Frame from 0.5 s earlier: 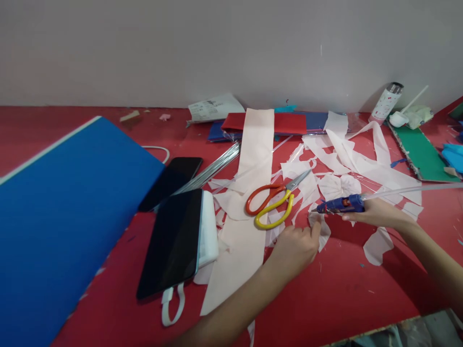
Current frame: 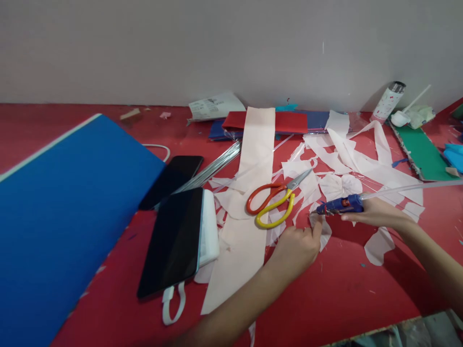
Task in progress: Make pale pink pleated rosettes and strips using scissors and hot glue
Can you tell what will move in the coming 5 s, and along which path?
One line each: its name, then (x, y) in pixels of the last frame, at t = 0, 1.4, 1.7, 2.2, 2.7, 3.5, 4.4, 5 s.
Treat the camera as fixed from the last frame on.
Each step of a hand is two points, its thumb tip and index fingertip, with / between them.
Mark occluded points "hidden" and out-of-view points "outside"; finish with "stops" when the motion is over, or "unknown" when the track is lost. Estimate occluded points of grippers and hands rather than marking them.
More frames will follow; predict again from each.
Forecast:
blue hot glue gun: (346, 204) (350, 195) (355, 189) (363, 184) (375, 181) (424, 168) stops
red and yellow scissors: (280, 197) (280, 197) (280, 197) (280, 197) (280, 197) (282, 195) (279, 193) (282, 238)
left hand: (308, 234)/(317, 219) (310, 235)/(320, 218) (307, 235)/(319, 214) (302, 227)/(312, 210) (322, 230)/(323, 216) (286, 200)/(283, 189) (280, 201)/(268, 194) (277, 247)/(278, 229)
right hand: (342, 217)/(354, 222) (344, 205)/(349, 208) (349, 199)/(352, 200) (355, 194)/(356, 195) (367, 191)/(369, 197) (416, 173)/(421, 180) (391, 199)/(392, 205) (326, 242)/(336, 246)

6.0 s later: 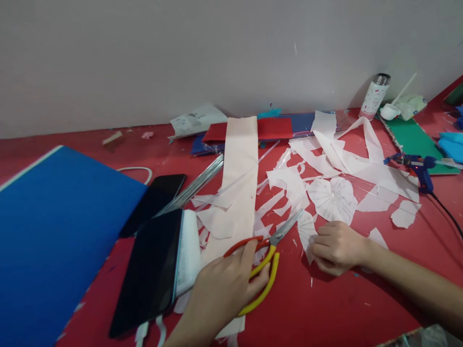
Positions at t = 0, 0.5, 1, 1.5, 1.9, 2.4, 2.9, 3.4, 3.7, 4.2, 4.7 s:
red and yellow scissors: (263, 254) (266, 256) (262, 251) (256, 242) (256, 241) (252, 240) (246, 240) stops
left hand: (262, 262)/(258, 248) (266, 262)/(261, 247) (263, 260)/(256, 247) (253, 251)/(246, 236) (253, 250)/(246, 236) (252, 244)/(240, 232) (278, 237)/(282, 228) (300, 230)/(302, 215) (302, 222)/(304, 214) (303, 211)/(305, 213) (276, 199)/(274, 203)
right hand: (313, 259)/(321, 258) (314, 258)/(320, 258) (312, 260)/(319, 259) (341, 200)/(340, 199) (338, 202)/(335, 199) stops

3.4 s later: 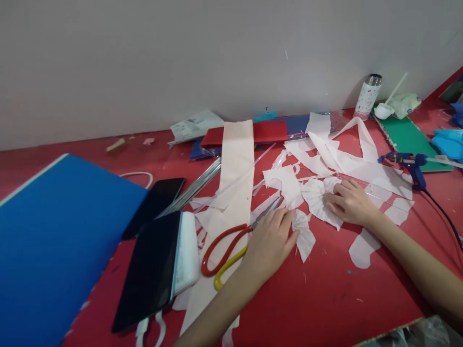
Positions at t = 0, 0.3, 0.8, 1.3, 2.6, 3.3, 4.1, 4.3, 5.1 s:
small pale pink pleated fan piece: (304, 235) (304, 235) (304, 235) (304, 235) (302, 229) (300, 227) (298, 223) (297, 227) (295, 226)
left hand: (294, 229)/(296, 215) (296, 222)/(298, 214) (297, 211)/(299, 213) (266, 199)/(265, 203) (305, 250)/(301, 256) (290, 235)/(297, 230) (289, 231)/(293, 230) (293, 233)/(296, 232) (292, 228)/(293, 236)
right hand: (329, 202)/(327, 200) (327, 203)/(328, 200) (328, 202)/(327, 199) (328, 202)/(326, 201) (326, 217)/(323, 220) (311, 231)/(311, 234) (315, 219)/(310, 214) (316, 217)/(314, 220) (320, 216)/(315, 222)

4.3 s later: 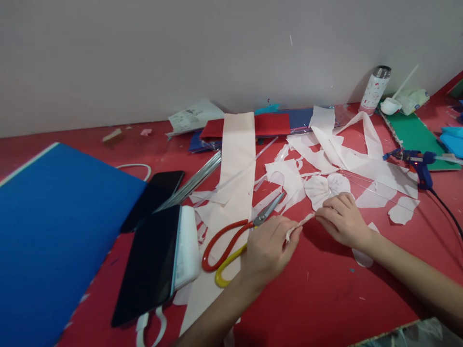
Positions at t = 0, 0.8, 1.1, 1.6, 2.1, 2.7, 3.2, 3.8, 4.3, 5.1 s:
small pale pink pleated fan piece: (300, 224) (298, 223) (298, 222) (297, 221) (292, 228) (292, 230) (292, 228) (292, 228) (292, 228) (290, 223)
left hand: (297, 230)/(299, 229) (296, 225)/(296, 233) (296, 225)/(295, 232) (297, 226)/(298, 230) (309, 233)/(308, 232) (305, 230)/(303, 236) (301, 226)/(299, 234) (302, 227)/(299, 238) (302, 227)/(302, 239) (297, 219)/(293, 229)
right hand: (320, 215)/(317, 217) (324, 213)/(319, 219) (325, 212)/(321, 220) (319, 218)/(320, 224) (314, 226)/(316, 236) (314, 226)/(316, 233) (321, 230)/(313, 237) (325, 238)/(307, 248) (323, 242)/(305, 249) (319, 248)/(315, 251)

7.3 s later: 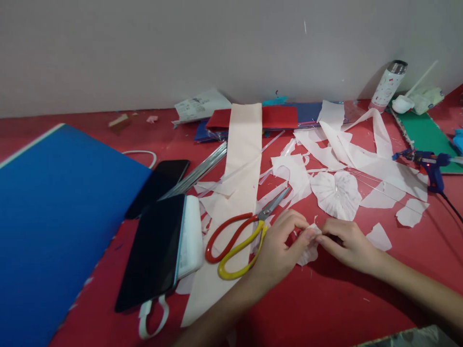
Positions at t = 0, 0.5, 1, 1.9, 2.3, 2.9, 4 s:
small pale pink pleated fan piece: (309, 245) (309, 250) (308, 250) (313, 217) (316, 222) (318, 229) (317, 239)
left hand: (310, 229)/(307, 238) (310, 229)/(308, 238) (308, 229)/(309, 234) (308, 226)/(300, 239) (312, 229)/(306, 242) (312, 232)/(306, 247) (313, 231)/(302, 250)
right hand: (317, 237)/(323, 249) (315, 243)/(326, 253) (316, 241)/(327, 253) (313, 239)/(315, 248) (313, 238)/(314, 250) (315, 237)/(312, 253) (316, 235)/(333, 247)

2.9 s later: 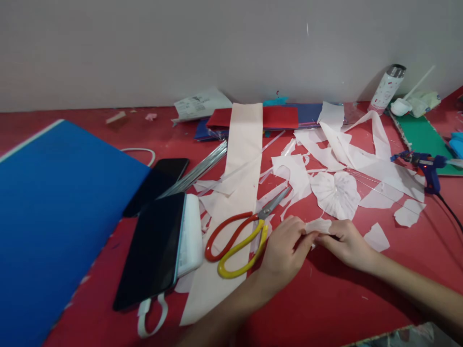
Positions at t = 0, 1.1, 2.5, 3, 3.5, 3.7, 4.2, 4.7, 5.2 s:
small pale pink pleated fan piece: (318, 228) (317, 238) (320, 247) (320, 247) (318, 256) (318, 256) stops
left hand: (312, 231)/(306, 246) (313, 230)/(301, 249) (315, 244)/(315, 255) (315, 241)/(307, 255) (316, 237)/(311, 250) (314, 237)/(310, 249) stops
right hand: (315, 236)/(312, 252) (315, 234)/(332, 246) (319, 244)/(336, 261) (322, 242)/(327, 257) (320, 239)/(337, 252) (320, 235)/(338, 249) (320, 234)/(337, 251) (324, 237)/(335, 259) (321, 234)/(326, 241)

